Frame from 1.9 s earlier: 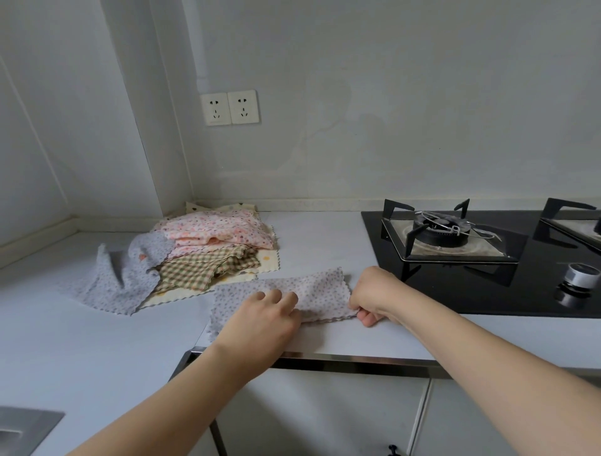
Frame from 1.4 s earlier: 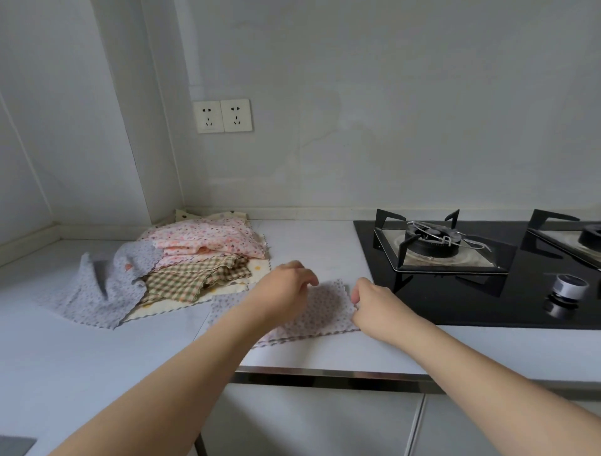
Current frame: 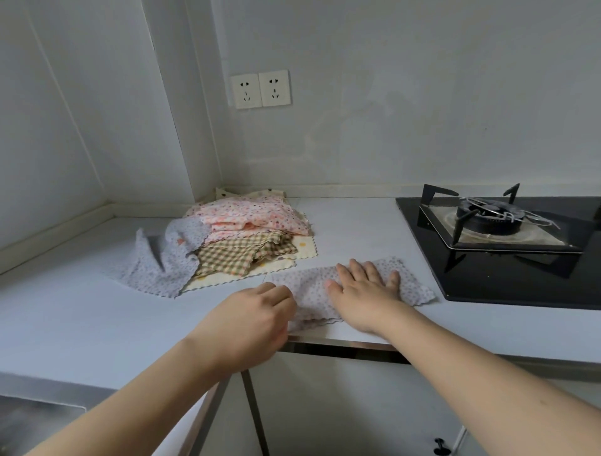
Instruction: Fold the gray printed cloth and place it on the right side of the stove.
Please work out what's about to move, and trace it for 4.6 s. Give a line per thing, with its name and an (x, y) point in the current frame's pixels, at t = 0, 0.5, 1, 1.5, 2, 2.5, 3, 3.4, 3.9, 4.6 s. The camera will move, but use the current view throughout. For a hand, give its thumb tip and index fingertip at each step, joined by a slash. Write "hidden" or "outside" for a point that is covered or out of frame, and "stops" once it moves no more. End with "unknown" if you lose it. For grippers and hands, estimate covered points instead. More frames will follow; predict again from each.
gray printed cloth: (333, 293) (337, 293) (341, 286) (329, 293) (338, 304) (349, 263) (357, 267) (354, 263) (353, 268) (359, 266)
left hand: (283, 324)/(280, 326) (273, 275)/(297, 272) (313, 283)/(319, 266) (289, 349)/(300, 289) (285, 354)/(293, 315) (325, 235)/(309, 243) (339, 244)/(327, 252) (323, 252)/(332, 250) (329, 271)/(334, 255) (342, 249)/(349, 242)
right hand: (331, 276)/(339, 258) (323, 282)/(338, 260) (348, 269)/(354, 249) (322, 376)/(339, 340) (327, 328)/(337, 337) (371, 253)/(375, 258) (384, 264)/(388, 267) (353, 254)/(360, 247) (345, 283)/(365, 268) (377, 259)/(369, 252)

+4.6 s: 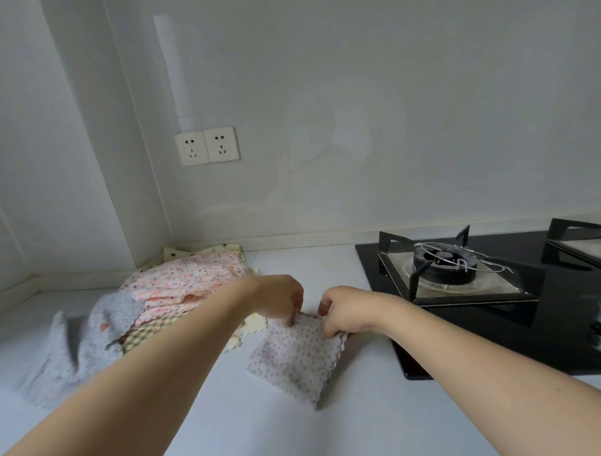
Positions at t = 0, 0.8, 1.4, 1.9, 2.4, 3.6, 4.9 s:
gray printed cloth: (299, 357) (442, 170) outside outside outside outside hidden
left hand: (290, 321)/(298, 312) (405, 189)/(408, 179) outside outside outside outside/(584, 145) (334, 149)/(319, 148)
right hand: (328, 332)/(319, 323) (455, 190)/(450, 181) outside outside outside outside (396, 132)/(382, 128)

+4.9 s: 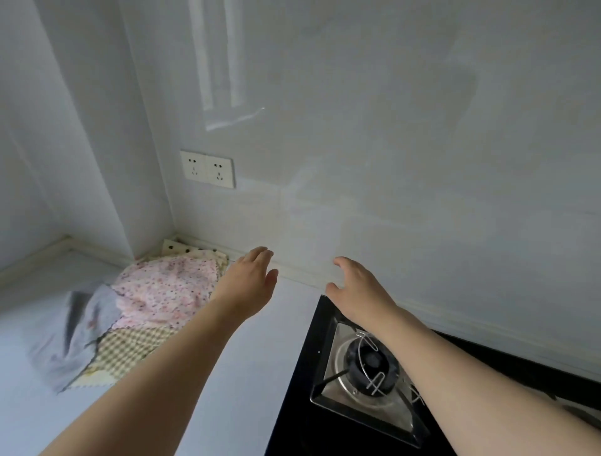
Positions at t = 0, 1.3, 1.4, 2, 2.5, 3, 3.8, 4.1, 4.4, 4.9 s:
gray printed cloth: (73, 334) (3, 381) outside outside outside outside (100, 409) (77, 420) (80, 422) (66, 428)
left hand: (274, 268)/(270, 250) (64, 385)/(61, 367) (64, 392)/(60, 373) (36, 371)/(40, 377) outside (59, 332)/(47, 348) (143, 293)/(139, 307) (136, 305)/(124, 315) (151, 305)/(141, 319) (152, 308)/(145, 300)
right hand: (330, 279)/(334, 254) (105, 354)/(104, 335) (97, 352)/(95, 334) (89, 325)/(87, 330) (46, 286)/(45, 289) (185, 365)/(188, 367) (220, 300)/(221, 304) (206, 294)/(205, 296) (211, 301)/(191, 306) (165, 309)/(173, 304)

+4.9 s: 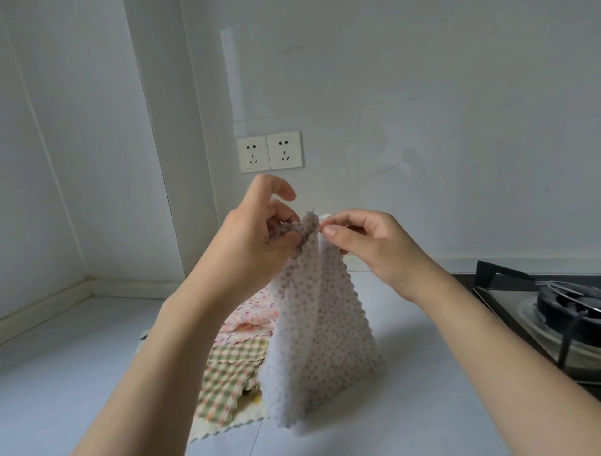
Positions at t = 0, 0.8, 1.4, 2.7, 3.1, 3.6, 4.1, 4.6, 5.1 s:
gray printed cloth: (315, 324) (338, 301) (346, 286) (395, 328) (492, 380) outside (400, 443) (401, 449) outside
left hand: (294, 232)/(295, 202) (293, 221)/(295, 231) (277, 200)/(281, 207) (359, 228)/(361, 234) (490, 409)/(489, 412) (343, 366)/(338, 378) (359, 353)/(347, 356) (349, 345)/(344, 355) (342, 355)/(337, 354)
right hand: (316, 230)/(317, 232) (350, 213)/(352, 213) (363, 200)/(365, 198) (428, 224)/(420, 228) (511, 346)/(503, 353) (448, 425)/(439, 398) (423, 437)/(427, 375) (426, 436)/(425, 374) (429, 454)/(414, 389)

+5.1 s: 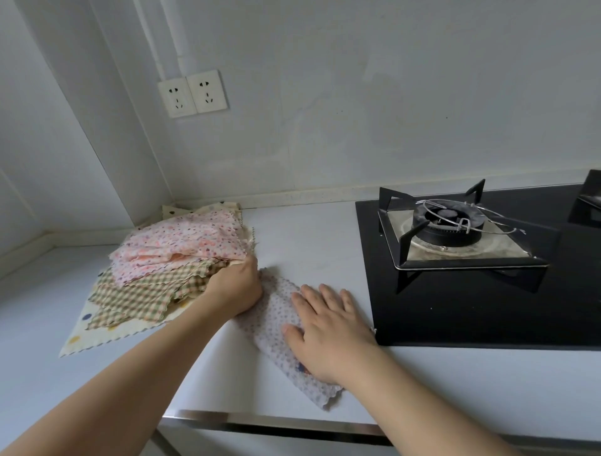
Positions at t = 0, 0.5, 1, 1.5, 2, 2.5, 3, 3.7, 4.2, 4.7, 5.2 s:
gray printed cloth: (286, 332) (298, 339) (299, 334) (303, 333) (310, 339) (303, 331) (316, 338) (318, 341) (318, 343) (298, 318) (313, 340)
left hand: (253, 270)/(251, 270) (259, 275)/(254, 279) (261, 275)/(268, 265) (256, 272)/(244, 254) (241, 290)/(228, 295) (231, 280)/(225, 280) (278, 326)/(278, 322) (310, 403)/(311, 400) (307, 378)/(302, 374) (266, 273)/(271, 295) (282, 290)/(274, 305)
right hand: (287, 320)/(293, 285) (303, 311)/(316, 302) (307, 303)/(314, 294) (303, 272)/(308, 265) (264, 273)/(270, 269) (277, 262)/(265, 256) (321, 274)/(311, 278) (367, 342)/(355, 335) (360, 356)/(356, 349) (301, 302)/(307, 291) (332, 303)/(323, 302)

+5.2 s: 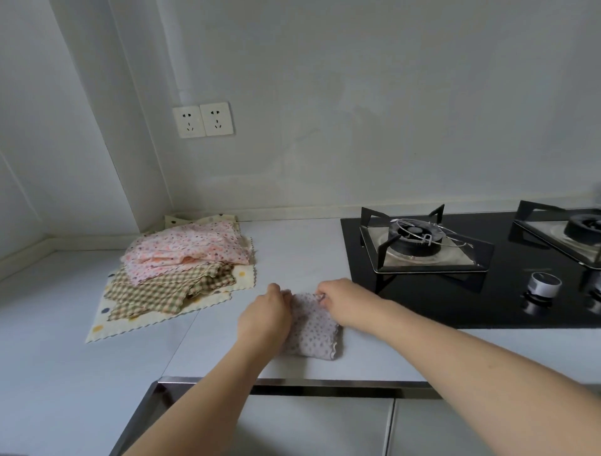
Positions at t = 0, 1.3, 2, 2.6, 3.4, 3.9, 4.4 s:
gray printed cloth: (310, 326) (298, 317) (419, 184) outside outside outside outside
left hand: (286, 285)/(278, 298) (286, 280)/(281, 288) (392, 180)/(392, 171) outside outside outside outside
right hand: (325, 297)/(318, 297) (306, 312)/(312, 299) (431, 178)/(431, 169) outside outside outside outside

